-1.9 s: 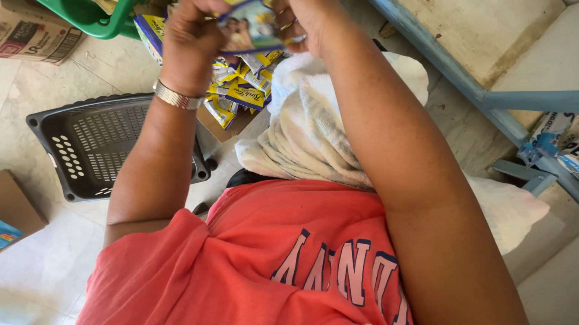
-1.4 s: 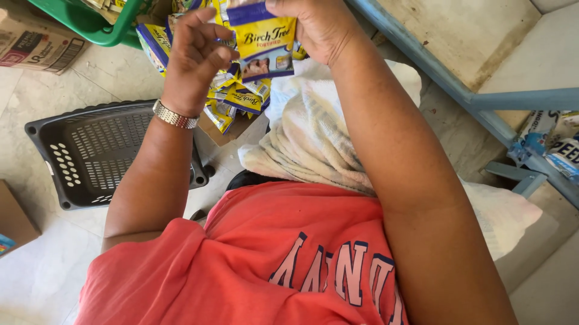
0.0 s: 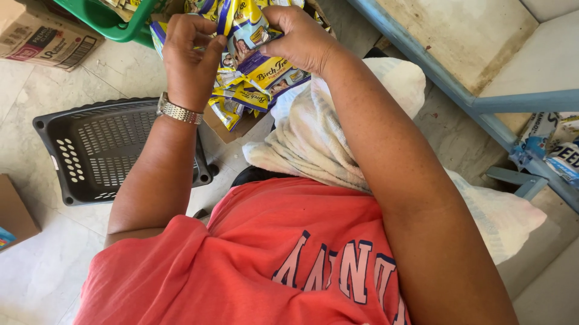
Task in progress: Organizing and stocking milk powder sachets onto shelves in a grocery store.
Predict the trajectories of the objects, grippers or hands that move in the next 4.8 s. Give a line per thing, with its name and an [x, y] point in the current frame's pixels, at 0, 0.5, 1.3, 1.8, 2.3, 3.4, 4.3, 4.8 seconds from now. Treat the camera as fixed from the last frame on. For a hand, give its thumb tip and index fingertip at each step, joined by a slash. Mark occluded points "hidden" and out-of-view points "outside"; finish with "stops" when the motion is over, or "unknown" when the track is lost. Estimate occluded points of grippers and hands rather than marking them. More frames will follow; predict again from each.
yellow Birch Tree twin sachet: [254, 52] [250, 63] [218, 41] [230, 47] [233, 44] [229, 52] [205, 45] [210, 37]
left hand: [221, 39]/[211, 30] [185, 26]/[177, 25] [206, 35]/[203, 25] [222, 44]/[217, 33] [227, 43]/[222, 30] [216, 39]/[212, 20] [205, 44]/[195, 22] [211, 39]/[203, 18]
right hand: [260, 53]/[250, 32] [262, 66]/[253, 50] [225, 27]/[220, 17] outside outside [228, 11]/[226, 13] outside outside

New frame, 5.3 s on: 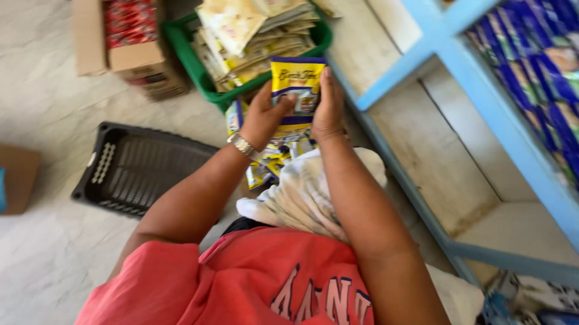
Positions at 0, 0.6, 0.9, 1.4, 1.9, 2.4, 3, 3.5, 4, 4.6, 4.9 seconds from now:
yellow Birch Tree twin sachet: [296, 97] [307, 94] [352, 89] [446, 132] [458, 207] [473, 193] [459, 178] [468, 192] [475, 205] [553, 190] outside
left hand: [293, 96]/[292, 86] [302, 92]/[305, 80] [331, 100]/[335, 91] [389, 150]/[398, 139] [440, 191]/[455, 173] [461, 178]/[472, 165] [446, 168]/[455, 159] [451, 185]/[459, 173] [452, 194]/[462, 182] [453, 200]/[472, 177] [501, 156]/[540, 118]
right hand: [327, 70]/[311, 69] [306, 102]/[306, 92] [358, 87]/[359, 79] [471, 131]/[475, 113] [441, 227]/[461, 194] [430, 228]/[437, 212] [410, 222]/[424, 197] [440, 216]/[449, 201] [473, 216]/[473, 207] outside outside

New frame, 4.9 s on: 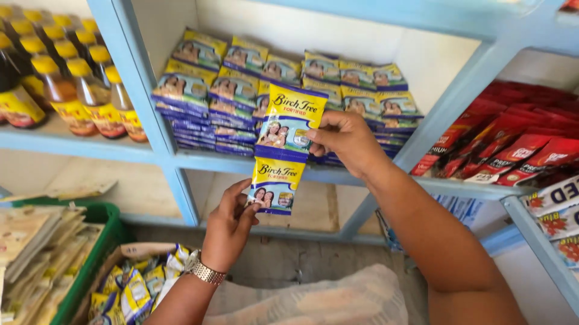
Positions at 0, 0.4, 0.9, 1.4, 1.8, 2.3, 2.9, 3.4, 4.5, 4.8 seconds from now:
yellow Birch Tree twin sachet: [283, 150] [288, 80] [287, 53] [287, 72] [287, 77] [282, 75] [274, 75] [277, 71] stops
left hand: [256, 207]/[247, 181] [264, 135]/[265, 119] [265, 96]/[267, 81] [267, 104]/[270, 93] [271, 112]/[275, 101] [288, 140]/[297, 116] [282, 149]/[292, 127] [197, 135]/[199, 126] [182, 112]/[199, 111] [183, 107]/[200, 107]
right hand: [310, 132]/[308, 131] [311, 56]/[310, 59] [306, 30]/[308, 34] [303, 58]/[310, 56] [287, 63]/[285, 48] [286, 64]/[283, 48] [286, 45]/[288, 53] [229, 178]/[218, 168] [223, 161]/[218, 153] [225, 157]/[220, 150]

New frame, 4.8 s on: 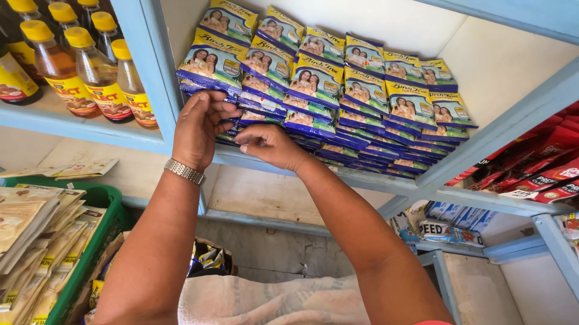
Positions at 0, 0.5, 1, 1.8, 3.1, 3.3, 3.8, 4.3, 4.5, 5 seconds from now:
yellow Birch Tree twin sachet: [133, 276] [133, 276] [133, 276] [133, 276] [132, 267] [128, 281] [208, 247] [318, 232] [322, 222] [322, 220]
left hand: [201, 95]/[219, 96] [203, 115]/[214, 107] [163, 254]/[169, 246] [118, 303]/[118, 296] [139, 289]/[137, 278] [116, 288]/[116, 281] [172, 232]/[180, 227] [304, 210]/[311, 197] [298, 204]/[291, 178] [315, 221]/[311, 216]
right hand: [241, 150]/[236, 142] [250, 168]/[247, 159] [326, 180]/[325, 173] [336, 227]/[335, 226] [339, 236]/[339, 232] [339, 235]/[339, 231] [318, 229]/[317, 222] [311, 226]/[306, 225] [326, 216]/[320, 211] [320, 222]/[319, 213]

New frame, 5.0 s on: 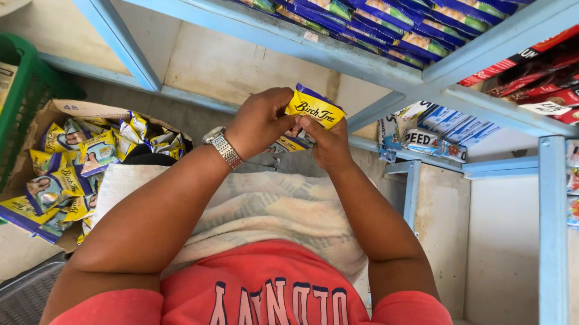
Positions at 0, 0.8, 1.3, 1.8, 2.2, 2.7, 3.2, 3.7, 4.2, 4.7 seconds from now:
yellow Birch Tree twin sachet: [308, 119] [318, 118] [324, 100] [357, 95] [354, 96] [359, 97] [353, 100] [337, 104] [322, 42] outside
left hand: [298, 118]/[294, 111] [296, 127]/[298, 114] [292, 130]/[294, 113] [289, 131]/[289, 115] [296, 138]/[291, 129] [296, 129]/[290, 129] [300, 131]/[296, 106] [300, 130]/[302, 116] [267, 83]/[274, 58] outside
right hand: [304, 120]/[305, 108] [341, 100]/[337, 92] [316, 116]/[321, 98] [347, 108]/[351, 95] [343, 110]/[351, 95] [365, 103]/[367, 89] [348, 114]/[357, 94] [325, 122]/[337, 99] [367, 36]/[366, 32] outside

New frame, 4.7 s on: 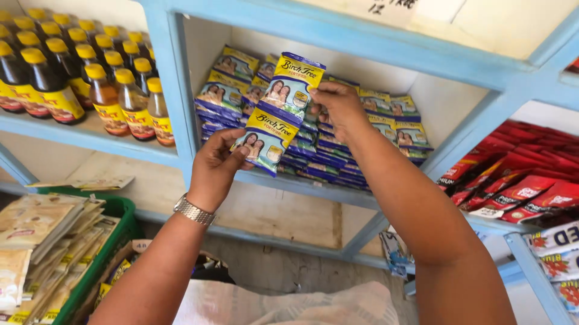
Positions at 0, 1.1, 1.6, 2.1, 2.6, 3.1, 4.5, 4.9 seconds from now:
yellow Birch Tree twin sachet: [280, 113] [273, 91] [270, 99] hidden hidden hidden hidden hidden
yellow Birch Tree twin sachet: [148, 286] [148, 286] [148, 286] [148, 286] [148, 286] [140, 289] [292, 244] [301, 249]
left hand: [245, 151]/[244, 133] [257, 101]/[262, 88] [188, 214]/[191, 204] outside outside/[116, 320] [146, 312]/[152, 285] [277, 284]/[291, 273] [274, 266]/[274, 244]
right hand: [311, 93]/[309, 92] [265, 53]/[268, 47] [254, 72]/[258, 59] unknown

